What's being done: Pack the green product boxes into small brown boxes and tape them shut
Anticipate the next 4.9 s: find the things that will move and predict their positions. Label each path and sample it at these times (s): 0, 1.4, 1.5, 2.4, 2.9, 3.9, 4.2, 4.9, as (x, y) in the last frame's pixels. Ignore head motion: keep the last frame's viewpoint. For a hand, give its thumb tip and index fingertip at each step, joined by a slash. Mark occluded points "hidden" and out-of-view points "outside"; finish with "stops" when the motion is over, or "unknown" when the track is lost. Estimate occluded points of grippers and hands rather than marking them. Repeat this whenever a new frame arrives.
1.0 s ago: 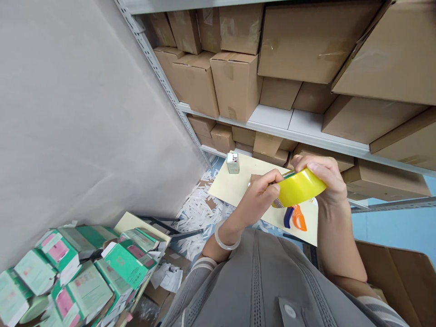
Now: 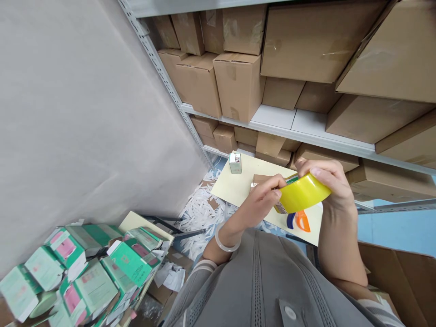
full yellow tape roll: (302, 193) (306, 191) (306, 193) (303, 188) (302, 192) (302, 187) (300, 184) (285, 178)
left hand: (283, 189)/(283, 199) (282, 184)/(281, 190) (282, 185)/(281, 191) (269, 185)/(278, 195) (282, 190)/(282, 183) (269, 194)/(270, 204) (301, 211)/(281, 190) (284, 185)/(269, 182)
right hand: (311, 170)/(301, 182) (319, 169)/(311, 182) (319, 171)/(311, 183) (321, 168)/(310, 180) (317, 169)/(309, 178) unknown

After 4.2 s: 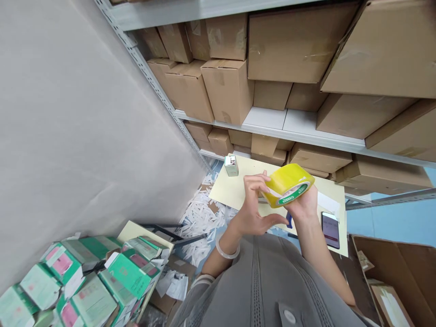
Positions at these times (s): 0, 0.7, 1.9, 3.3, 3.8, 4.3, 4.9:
full yellow tape roll: (289, 185) (274, 180) (236, 185) (282, 203) (281, 200) (267, 204) (280, 206)
thin pale yellow tape roll: hidden (306, 184) (300, 113) stops
orange and blue tape dispenser: (290, 220) (290, 220) (290, 220) (290, 220) (292, 215) (294, 210) (326, 184)
left hand: (289, 213)/(269, 193) (275, 187)/(259, 185) (236, 187)/(218, 193) (272, 172)/(274, 177) (271, 191)/(278, 197) (256, 193)/(264, 199) (273, 190)/(277, 195)
right hand: (301, 169)/(288, 180) (302, 184)/(301, 185) (298, 121)/(295, 119) (279, 201)/(275, 198) unknown

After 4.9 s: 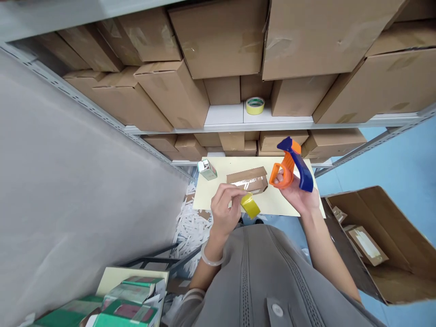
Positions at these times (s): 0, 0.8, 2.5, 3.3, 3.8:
full yellow tape roll: (250, 206) (247, 206) (238, 204) (240, 199) (243, 204)
orange and blue tape dispenser: (292, 165) (262, 186) (248, 181) (247, 181) hidden
left hand: (241, 192)/(245, 195) (244, 168)/(251, 173) (205, 158)/(201, 160) (225, 180)/(212, 182) (226, 185)/(217, 187)
right hand: (300, 172)/(281, 163) (258, 195)/(251, 186) (260, 203)/(251, 207) (260, 193)/(243, 189) unknown

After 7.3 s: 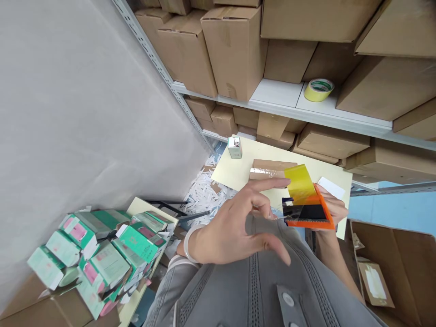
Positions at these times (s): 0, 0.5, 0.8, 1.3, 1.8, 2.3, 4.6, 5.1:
full yellow tape roll: (300, 183) (298, 185) (294, 185) (295, 182) (298, 184) (301, 186) (332, 162) (330, 169)
orange and blue tape dispenser: (310, 210) (306, 213) (305, 212) (304, 209) (305, 209) (306, 210) (307, 162) (308, 167)
left hand: (297, 253)/(266, 222) (274, 219)/(271, 221) (276, 219)/(274, 225) (269, 206)/(282, 218) (273, 204)/(281, 205) (267, 217)/(267, 232) (242, 167)/(239, 170) (250, 171)/(250, 173)
right hand: (306, 215)/(313, 214) (302, 229)/(310, 218) (301, 228)/(308, 218) (292, 222)/(305, 214) unknown

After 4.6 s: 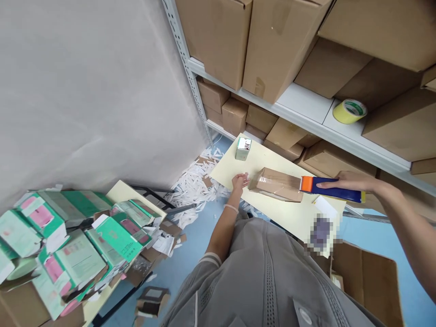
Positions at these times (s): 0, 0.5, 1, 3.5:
full yellow tape roll: (358, 196) (347, 199) (343, 200) (319, 232)
orange and blue tape dispenser: (328, 188) (322, 191) (318, 193) (313, 219)
small brown cardboard box: (277, 185) (278, 185) (284, 187) (289, 188)
left hand: (249, 173)/(245, 176) (254, 178)/(253, 179) (271, 183)/(268, 173) (269, 193)/(285, 175)
right hand: (319, 185)/(341, 192) (311, 187)/(333, 194) (307, 190)/(323, 196) (307, 210)/(310, 221)

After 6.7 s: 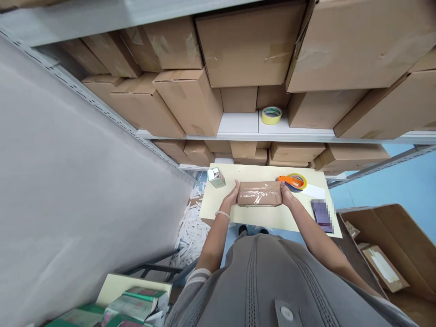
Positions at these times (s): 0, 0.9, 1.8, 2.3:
small brown cardboard box: (260, 193) (266, 190) (248, 210) (185, 315)
left hand: (237, 181)/(250, 188) (236, 189)/(243, 187) (230, 222)/(218, 209) outside
right hand: (283, 178)/(273, 181) (295, 194)/(289, 191) (269, 205)/(268, 200) (195, 272)/(200, 252)

